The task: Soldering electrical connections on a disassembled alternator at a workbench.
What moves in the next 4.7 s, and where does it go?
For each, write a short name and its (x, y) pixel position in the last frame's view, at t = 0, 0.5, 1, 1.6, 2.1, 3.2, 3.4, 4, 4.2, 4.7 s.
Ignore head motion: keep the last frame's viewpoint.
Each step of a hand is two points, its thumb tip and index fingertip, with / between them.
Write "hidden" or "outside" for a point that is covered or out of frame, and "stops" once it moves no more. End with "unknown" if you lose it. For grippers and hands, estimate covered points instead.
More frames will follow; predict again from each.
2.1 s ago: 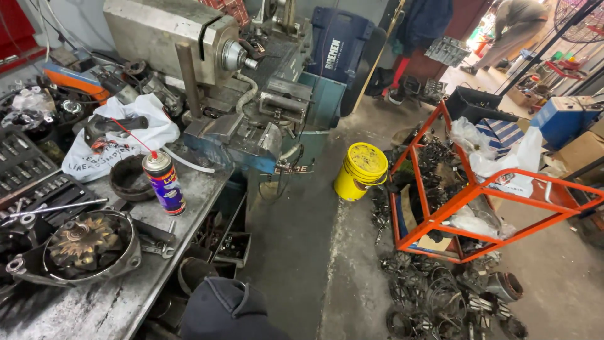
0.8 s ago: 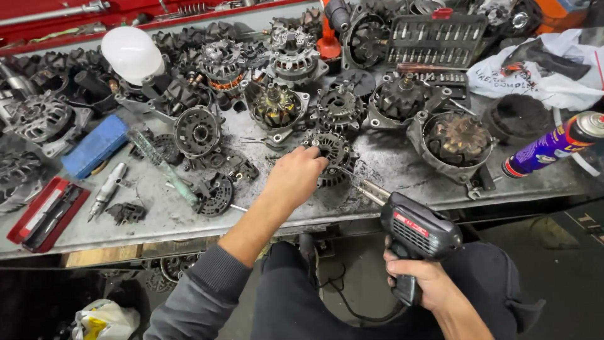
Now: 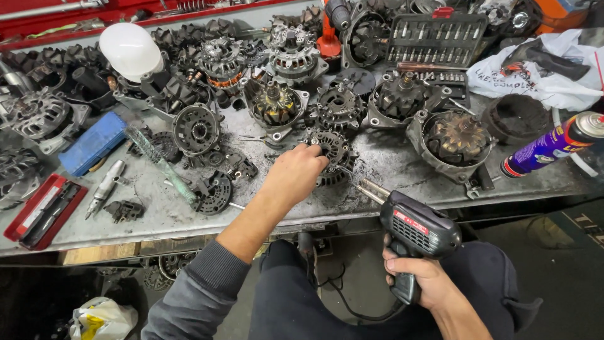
black soldering gun: (417, 228) (417, 228) (417, 230) (417, 228) (419, 228) (423, 231) (425, 237) (432, 244) (428, 250) (415, 247)
black-handled screwdriver: (332, 164) (334, 165) (336, 166) hidden hidden (283, 172) (291, 168) (302, 174) (293, 191) (309, 211)
round alternator housing with rectifier: (330, 157) (332, 157) (333, 158) (325, 163) (325, 163) (325, 163) (325, 163) (318, 166) (313, 170) (313, 170)
left hand: (312, 169)/(316, 167) (315, 168)/(317, 167) (318, 166)/(321, 165) (346, 161)/(340, 161) (340, 155)/(335, 157) (296, 181)/(281, 179) (313, 193)/(288, 161) (324, 196)/(294, 186) (311, 199)/(290, 190) (311, 219)/(305, 218)
right hand: (391, 267)/(386, 241) (390, 268)/(385, 243) (390, 269)/(385, 243) (390, 264)/(385, 242) (391, 264)/(386, 243) (393, 268)/(389, 241) (394, 269)/(397, 241) (403, 270)/(399, 255) (403, 276)/(397, 258) (388, 276)/(386, 259)

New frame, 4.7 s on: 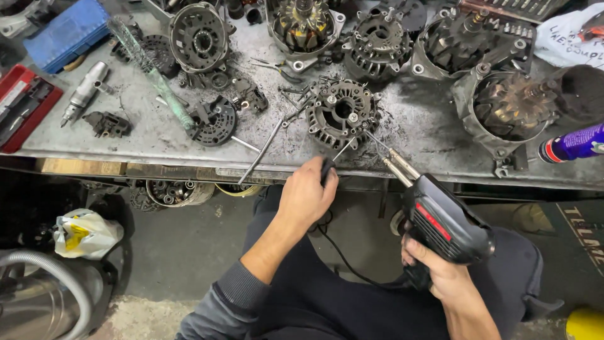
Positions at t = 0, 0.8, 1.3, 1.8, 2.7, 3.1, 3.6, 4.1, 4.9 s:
black-handled screwdriver: (331, 162) (335, 157) (337, 154) (340, 155) (336, 156) (340, 153) (343, 149) (340, 153) (337, 150)
left hand: (332, 172)/(324, 170) (335, 167)/(327, 157) (337, 169)/(327, 153) (337, 170)/(332, 155) (338, 165)/(322, 169) (333, 165)/(325, 164) (330, 156)/(328, 158) (342, 159)/(328, 158) (340, 157)/(324, 160)

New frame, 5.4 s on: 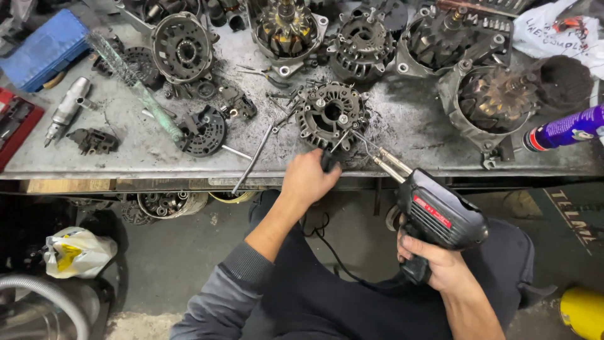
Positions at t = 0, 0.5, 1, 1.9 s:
black-handled screwdriver: (331, 154) (334, 156) (343, 154) (341, 154)
left hand: (335, 167)/(321, 169) (341, 175)/(336, 176) (340, 176)/(333, 171) (338, 172)/(331, 164)

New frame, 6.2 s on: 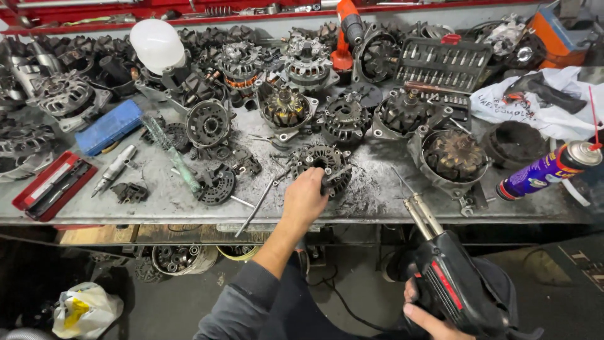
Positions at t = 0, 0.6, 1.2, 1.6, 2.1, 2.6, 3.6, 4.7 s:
black soldering gun: (457, 283) (453, 276) (480, 275) (477, 275) (479, 273) (475, 270) (466, 269) (464, 267)
black-handled screwdriver: (326, 184) (350, 175) (353, 182) (359, 186) hidden hidden (349, 183) (343, 187)
left hand: (323, 191)/(320, 180) (331, 174)/(334, 168) (338, 174)/(336, 170) (340, 173)/(339, 175) (340, 174)/(347, 167) (337, 169)/(335, 166) (335, 173)/(332, 168) (331, 173)/(330, 171)
right hand: (410, 334)/(413, 303) (407, 309)/(414, 269) (425, 312)/(433, 274) (425, 310)/(434, 270) (426, 310)/(433, 271) (425, 309)/(430, 272) stops

